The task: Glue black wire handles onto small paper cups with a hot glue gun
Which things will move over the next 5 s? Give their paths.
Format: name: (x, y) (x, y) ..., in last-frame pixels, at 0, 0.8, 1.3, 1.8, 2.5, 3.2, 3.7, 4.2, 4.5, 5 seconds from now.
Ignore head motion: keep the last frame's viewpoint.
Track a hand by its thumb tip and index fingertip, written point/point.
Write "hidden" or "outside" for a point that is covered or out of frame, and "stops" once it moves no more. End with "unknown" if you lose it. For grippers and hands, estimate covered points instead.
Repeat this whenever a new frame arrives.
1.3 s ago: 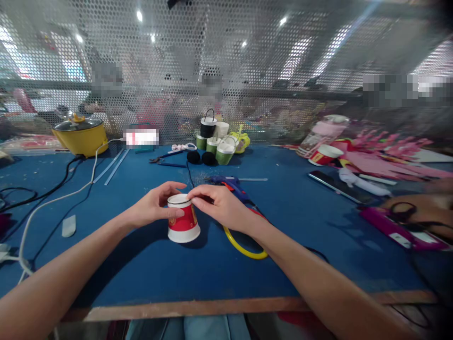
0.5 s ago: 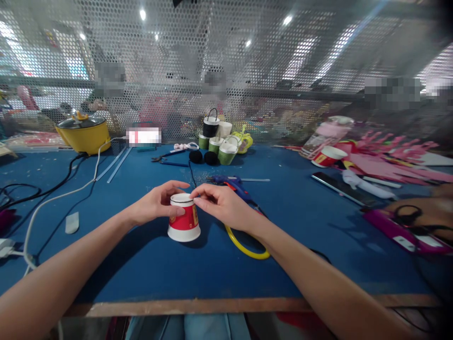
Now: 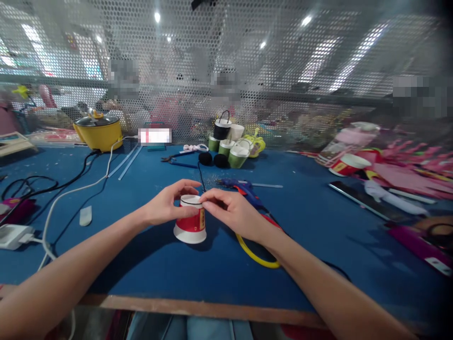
red and white paper cup: (190, 220) (195, 222) (194, 224) (196, 213) (196, 212) (196, 204) stops
blue hot glue gun: (242, 187) (242, 187) (242, 187) (242, 187) (243, 176) (244, 186) (239, 192) stops
black cord: (202, 199) (202, 203) (198, 206) (205, 196) (207, 196) (196, 188) (193, 190) stops
left hand: (198, 211)/(201, 187) (202, 217)/(204, 189) (197, 210)/(204, 189) (197, 203)/(198, 183) (194, 201)/(196, 182) (192, 193)/(189, 176) stops
right hand: (205, 203)/(198, 205) (206, 204)/(200, 207) (203, 208)/(195, 209) (232, 183)/(231, 181) (247, 188)/(248, 181) (229, 198)/(239, 210) (228, 202)/(230, 209) (229, 201)/(231, 211) (230, 201)/(231, 210) (229, 203)/(232, 214)

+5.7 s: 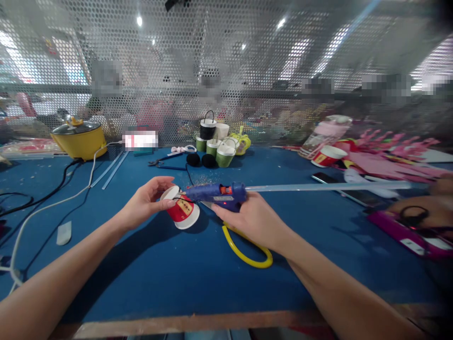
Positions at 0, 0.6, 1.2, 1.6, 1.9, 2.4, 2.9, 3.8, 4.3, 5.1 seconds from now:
red and white paper cup: (181, 209) (182, 209) (181, 209) (182, 209) (182, 210) (181, 210) (181, 212) (189, 232) (191, 235) (193, 238)
blue hot glue gun: (222, 194) (222, 193) (221, 195) (220, 197) (222, 196) (231, 173) (226, 182) (230, 187) stops
black cord: (178, 198) (179, 198) (178, 198) (178, 199) (178, 199) (192, 200) (193, 202) (194, 208) stops
left hand: (176, 201)/(175, 182) (174, 201)/(174, 182) (175, 201)/(174, 182) (176, 203)/(174, 182) (177, 204)/(175, 182) (174, 208)/(175, 185) (175, 211)/(176, 186) (180, 227)/(188, 197) (179, 230)/(189, 198) (180, 233)/(190, 200)
right hand: (215, 205)/(218, 214) (215, 203)/(223, 214) (213, 205)/(221, 218) (212, 208)/(225, 220) (213, 208)/(218, 217) (224, 181)/(229, 186) (225, 183)/(236, 191) (198, 208)/(203, 212) stops

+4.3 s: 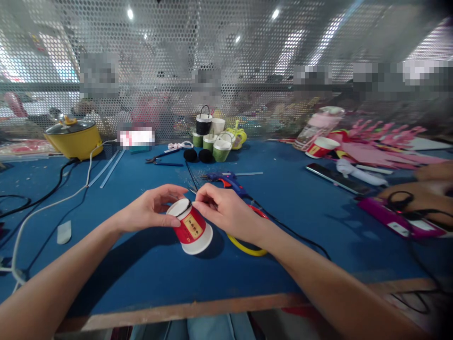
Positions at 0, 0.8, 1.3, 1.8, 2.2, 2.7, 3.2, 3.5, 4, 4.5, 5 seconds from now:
red and white paper cup: (190, 228) (192, 230) (192, 232) (191, 228) (192, 230) (192, 230) (192, 228) (192, 229) (193, 232) (191, 237) (182, 237)
right hand: (196, 203)/(201, 206) (197, 204)/(202, 208) (198, 203)/(203, 208) (199, 202)/(204, 207) (197, 202)/(202, 206) (197, 203)/(201, 207) (196, 203)/(201, 207) (196, 203)/(200, 208) (196, 204)/(200, 209) (196, 207)/(184, 204) (193, 210)/(189, 214)

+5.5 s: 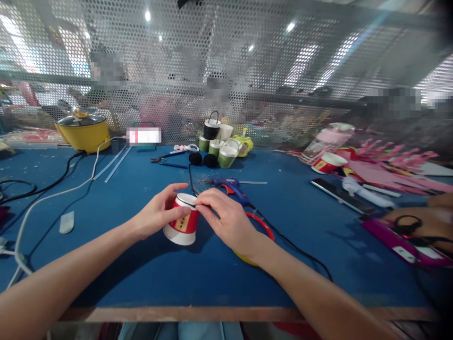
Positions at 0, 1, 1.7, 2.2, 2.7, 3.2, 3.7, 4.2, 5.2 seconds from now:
red and white paper cup: (183, 221) (182, 220) (182, 220) (182, 220) (188, 223) (189, 227) (194, 242) (196, 234) (194, 226)
blue hot glue gun: (231, 187) (231, 187) (231, 187) (231, 187) (231, 187) (231, 187) (231, 187) (231, 187) (241, 174)
black cord: (195, 206) (193, 207) (192, 207) (193, 206) (201, 196) (195, 198) (198, 198) (193, 184) (195, 187)
left hand: (190, 208)/(190, 187) (189, 207)/(189, 188) (189, 207)/(189, 188) (191, 208)/(190, 188) (196, 218)/(192, 188) (193, 222)/(195, 192) (196, 230)/(201, 210) (191, 226)/(195, 189) (189, 223)/(202, 203)
right hand: (199, 206)/(195, 207) (199, 207)/(193, 210) (198, 207)/(192, 210) (199, 207)/(193, 210) (207, 194)/(200, 192) (203, 204)/(192, 200) (203, 191)/(196, 191) (212, 160)/(210, 164) (231, 185)/(235, 190)

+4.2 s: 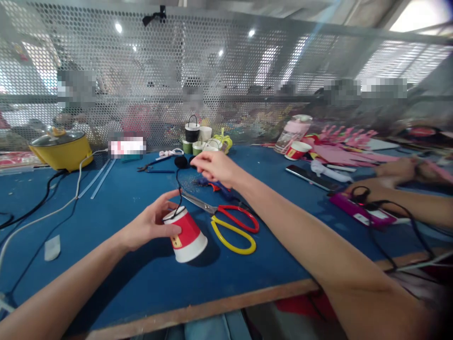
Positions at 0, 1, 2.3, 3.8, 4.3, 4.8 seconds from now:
red and white paper cup: (185, 234) (183, 227) (175, 207) (177, 210) stops
blue hot glue gun: (214, 185) (219, 172) (215, 183) (207, 203) (208, 204) (214, 198)
black cord: (179, 187) (179, 190) (169, 192) stops
left hand: (180, 228)/(181, 192) (177, 225)/(188, 204) (172, 206)/(168, 187) (174, 210)/(169, 191) stops
right hand: (193, 162)/(192, 167) (213, 183)/(218, 187) (208, 197)/(210, 201) (203, 210)/(202, 215) (206, 214)/(201, 215) (207, 209)/(206, 211)

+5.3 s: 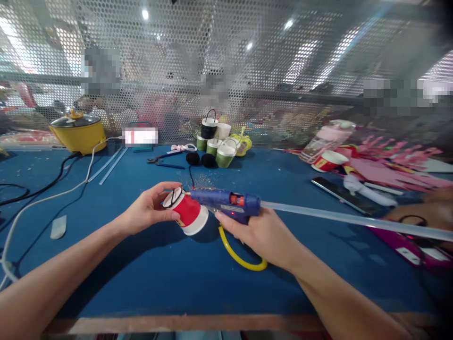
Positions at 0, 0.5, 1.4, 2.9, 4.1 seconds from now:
blue hot glue gun: (230, 203) (230, 205) (222, 214) (224, 214) (239, 171)
right hand: (219, 214)/(216, 216) (219, 216)/(219, 220) (215, 219)/(212, 224) (215, 220)/(211, 225) (229, 180)/(233, 187)

